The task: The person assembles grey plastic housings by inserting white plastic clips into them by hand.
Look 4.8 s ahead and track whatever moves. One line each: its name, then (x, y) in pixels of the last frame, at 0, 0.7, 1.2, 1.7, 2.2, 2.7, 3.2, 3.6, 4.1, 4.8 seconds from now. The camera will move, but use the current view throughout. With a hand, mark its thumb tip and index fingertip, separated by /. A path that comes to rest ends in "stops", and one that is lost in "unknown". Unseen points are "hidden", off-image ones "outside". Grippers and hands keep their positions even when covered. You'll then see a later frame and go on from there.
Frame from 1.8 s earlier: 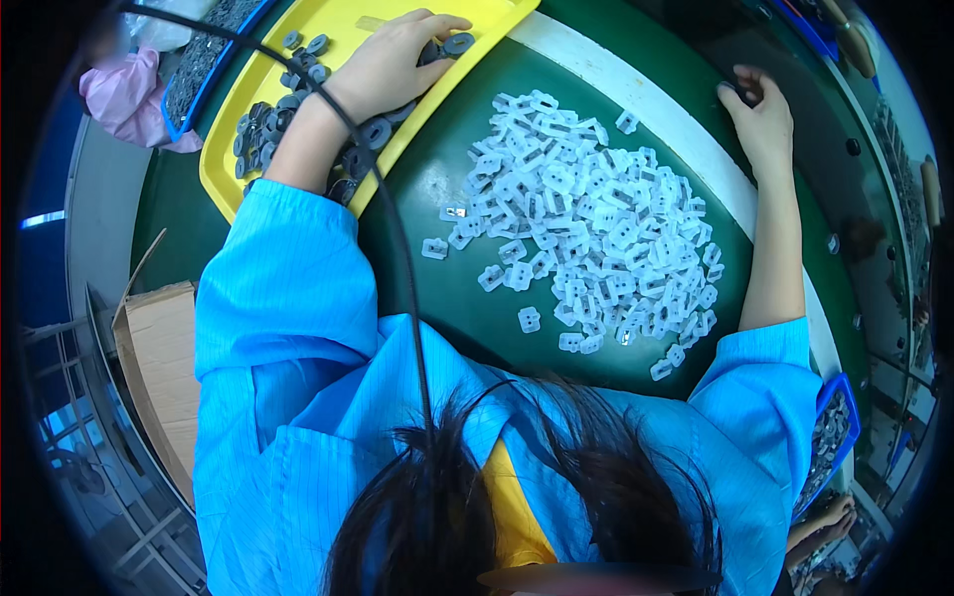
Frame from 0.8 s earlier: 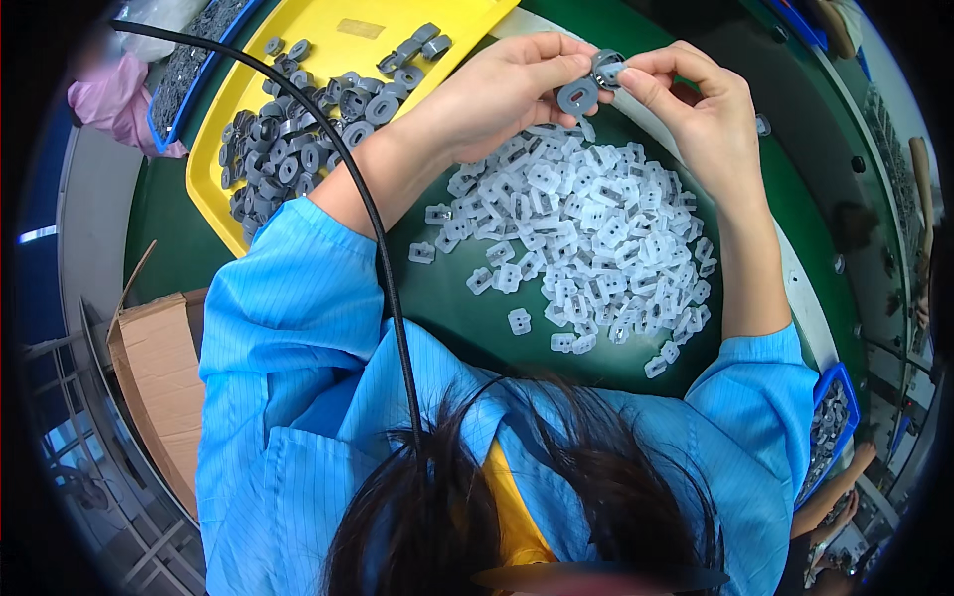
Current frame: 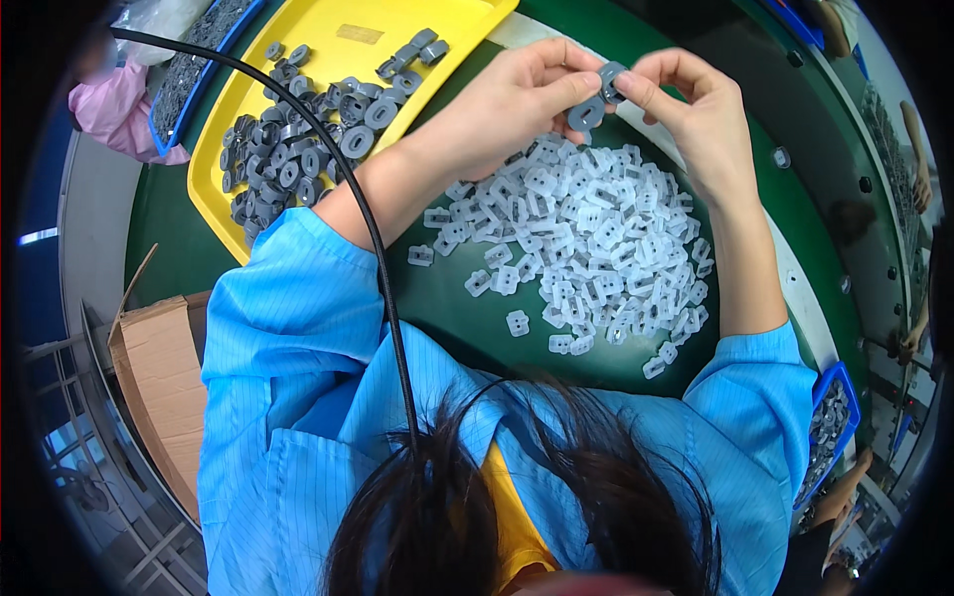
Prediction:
grey plastic housing: (611, 80) (636, 78) (691, 80) (843, 328) stops
grey plastic housing: (587, 113) (591, 74) (567, 48) (585, 91) (590, 94) (602, 87) (622, 97) (618, 82) (625, 113) (603, 101)
left hand: (597, 79)/(610, 83) (587, 47)/(611, 53) (544, 26)/(568, 31) (596, 120)/(605, 88) (601, 113)/(600, 90) (591, 78)/(607, 70) (598, 81)/(625, 68) (594, 76)/(623, 56) (604, 102)/(620, 70) (609, 128)/(602, 82)
right hand: (622, 80)/(625, 77) (629, 88)/(629, 58) (685, 81)/(692, 59) (639, 158)/(650, 150) (617, 97)/(620, 85) (637, 77)/(631, 73) (633, 86)/(639, 82) (627, 82)/(624, 80) (630, 108)/(629, 103) (616, 104)/(629, 96)

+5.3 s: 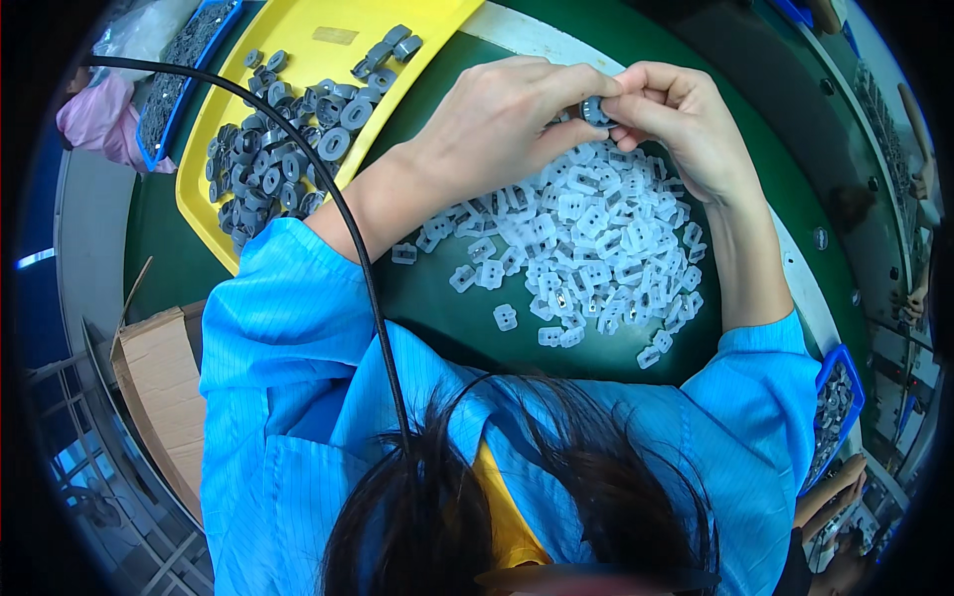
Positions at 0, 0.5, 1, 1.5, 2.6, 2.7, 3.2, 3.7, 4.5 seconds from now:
grey plastic housing: (596, 110) (598, 114) (646, 80) hidden (831, 253) stops
grey plastic housing: hidden hidden hidden (406, 22) (562, 57) (564, 66) (579, 85) (589, 61) (773, 157)
grey plastic housing: hidden hidden hidden hidden (530, 74) (534, 82) (552, 98) (548, 69) (503, 34)
white plastic clip: hidden hidden hidden hidden (572, 56) (573, 66) (588, 85) hidden hidden
left hand: (582, 133)/(604, 91) (585, 138)/(618, 100) (549, 74)/(591, 45) (432, 32)/(416, 19) (560, 78)/(556, 37) (564, 84)/(561, 46) (574, 97)/(578, 63) (572, 64)/(581, 47) (534, 46)/(543, 26)
right hand: (608, 109)/(600, 101) (602, 124)/(598, 103) (657, 81)/(652, 65) (636, 71)/(636, 60) (585, 63)/(587, 66) (582, 74)/(591, 75) (588, 78)/(587, 73) (599, 74)/(600, 54) (600, 84)/(580, 70)

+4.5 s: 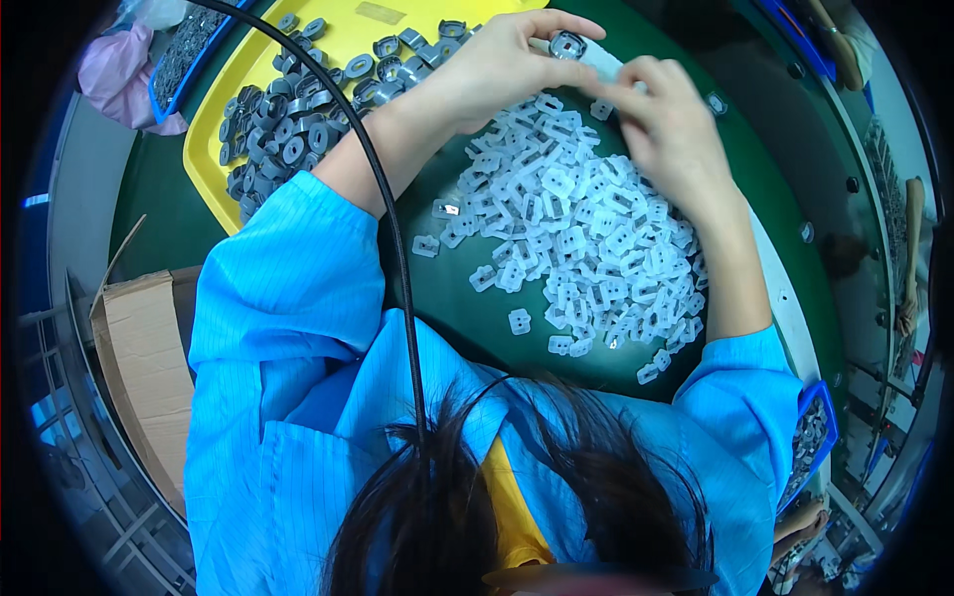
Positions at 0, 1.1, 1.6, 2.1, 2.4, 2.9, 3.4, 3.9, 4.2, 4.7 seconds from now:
grey plastic housing: (566, 46) (627, 106) (633, 103) (705, 91) (727, 114) (776, 178) stops
grey plastic housing: hidden hidden hidden hidden (460, 21) (606, 49) (606, 72) (624, 75) (629, 83) (645, 105)
grey plastic housing: hidden hidden hidden hidden hidden (564, 52) (565, 76) (591, 91) (597, 97) (589, 75)
white plastic clip: hidden hidden hidden (610, 131) (610, 131) (608, 128) (630, 88) (621, 80) hidden hidden
left hand: (588, 63)/(597, 44) (625, 124)/(630, 83) (640, 124)/(659, 86) (487, 5)/outside (456, 26)/(443, 9) (606, 66)/(603, 47) (594, 96)/(598, 55) (621, 102)/(609, 58) (626, 108)/(617, 63) (625, 99)/(636, 81)
right hand: (639, 110)/(622, 92) (633, 99)/(627, 85) (639, 107)/(630, 87) (699, 93)/(706, 80) (687, 86)/(689, 73) (627, 142)/(643, 139) (633, 109)/(631, 95) (636, 91)/(636, 82) (639, 87)/(648, 77) (640, 102)/(634, 90)

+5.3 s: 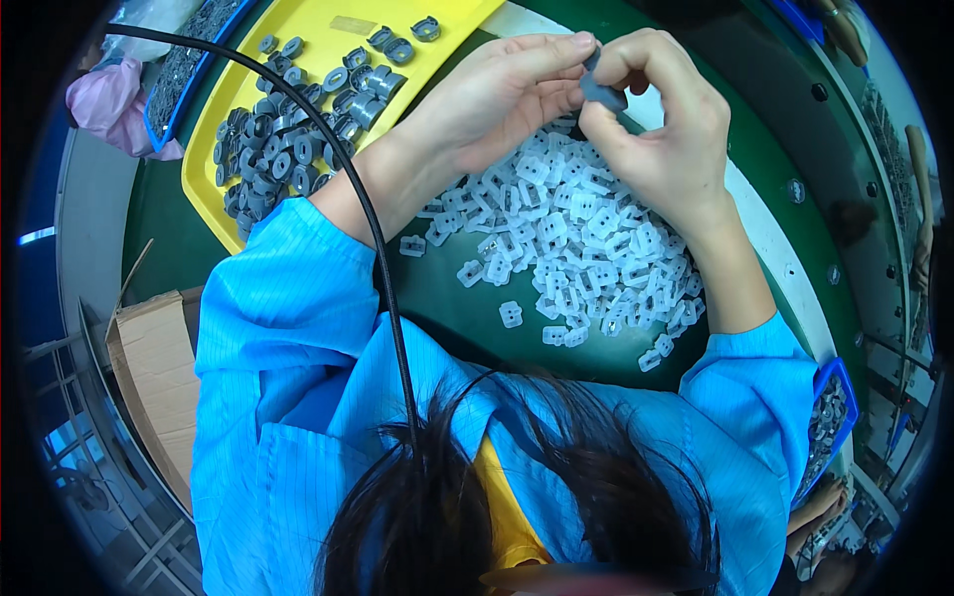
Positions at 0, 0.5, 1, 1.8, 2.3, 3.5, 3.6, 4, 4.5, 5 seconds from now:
grey plastic housing: (602, 95) hidden hidden (801, 198) stops
grey plastic housing: (592, 57) (538, 32) (567, 57) (597, 91) (620, 94) (725, 94) (733, 94) stops
grey plastic housing: hidden hidden hidden hidden hidden (567, 47) (582, 55) (582, 49) (597, 64) (598, 73)
grey plastic housing: hidden hidden hidden hidden hidden (529, 53) (543, 59) (540, 59) (555, 61) (541, 51)
white plastic clip: hidden hidden (591, 59) (598, 91) hidden hidden hidden hidden hidden hidden
white plastic clip: hidden hidden hidden hidden hidden (593, 53) (584, 59) (587, 54) (598, 63) (601, 75)
left hand: (576, 39)/(608, 52) (521, 22)/(539, 18) (580, 90)/(579, 44) (603, 117)/(617, 71) (619, 130)/(648, 78) (554, 71)/(537, 42) (565, 76)/(549, 45) (575, 83)/(555, 52) (587, 84)/(579, 58) (593, 63)/(588, 62)
right hand: (604, 91)/(610, 67) (641, 87)/(622, 60) (603, 72)/(595, 63) (610, 85)/(606, 81) (626, 88)/(613, 69) (603, 64)/(601, 62) (599, 65)/(605, 62) (595, 57)/(594, 58) (604, 66)/(595, 59) (609, 82)/(598, 59)

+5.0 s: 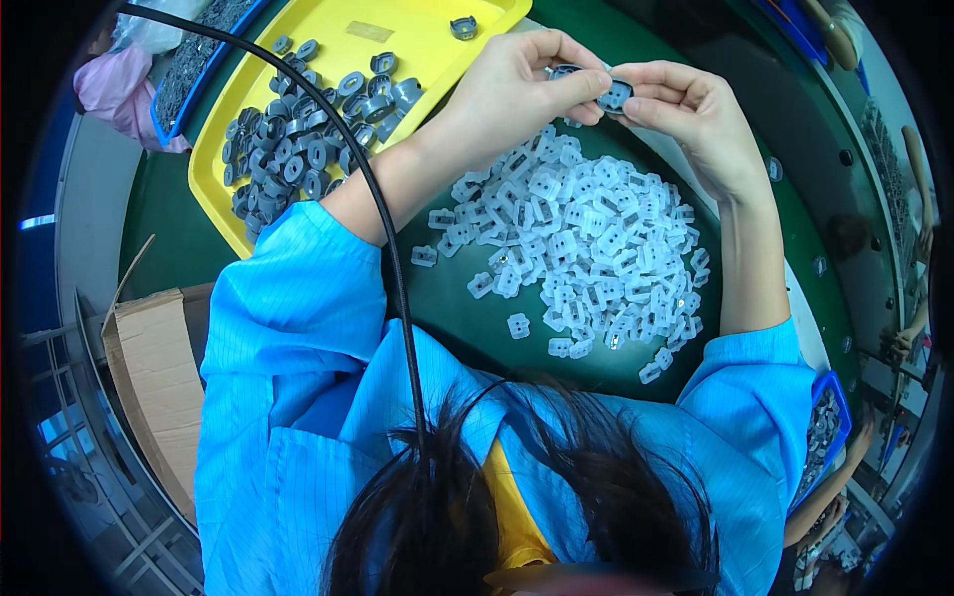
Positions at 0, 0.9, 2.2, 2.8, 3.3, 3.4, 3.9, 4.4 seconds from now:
grey plastic housing: (614, 95) (689, 84) (779, 179) stops
grey plastic housing: (563, 73) (536, 46) (582, 88) (611, 125) (643, 86) (675, 78) (828, 249) (828, 249)
grey plastic housing: hidden hidden hidden hidden hidden hidden (436, 50) (544, 22)
white plastic clip: hidden (574, 116) (589, 86) (611, 121) hidden hidden hidden hidden
left hand: (608, 84)/(602, 81) (561, 58)/(550, 28) (603, 113)/(588, 70) (599, 139)/(634, 104) (597, 105)/(613, 71) (516, 59)/(510, 33) (432, 44)/(429, 35) (550, 42)/(553, 18)
right hand: (622, 103)/(612, 79) (682, 81)/(693, 65) (600, 89)/(610, 82) (618, 123)/(607, 108) (663, 83)/(651, 73) (681, 77)/(678, 69) (567, 114)/(544, 96) (594, 136)/(584, 107)

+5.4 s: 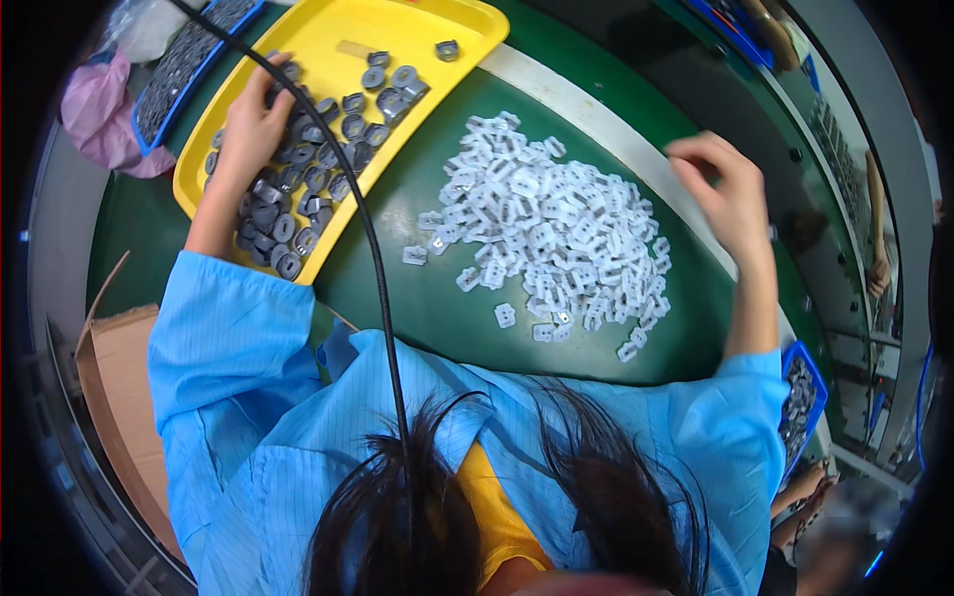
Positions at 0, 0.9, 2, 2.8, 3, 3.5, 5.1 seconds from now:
grey plastic housing: hidden (223, 79) (560, 72) (567, 98) (573, 117) (597, 92) (682, 125)
grey plastic housing: hidden hidden (529, 88) (541, 104) (538, 109) (563, 76) (564, 109)
white plastic clip: hidden (558, 122) (569, 67) (569, 96) (575, 115) hidden hidden
left hand: (293, 88)/(288, 54) (237, 84)/(230, 64) (560, 94)/(555, 52) (566, 118)/(577, 80) (561, 138)/(579, 102) (554, 75)/(574, 63) (572, 124)/(569, 89)
right hand: (679, 169)/(676, 155) (571, 135)/(565, 123) (583, 65)/(580, 70) (576, 96)/(570, 93) (575, 121)/(571, 106) (588, 94)/(585, 70) (575, 102)/(571, 96)

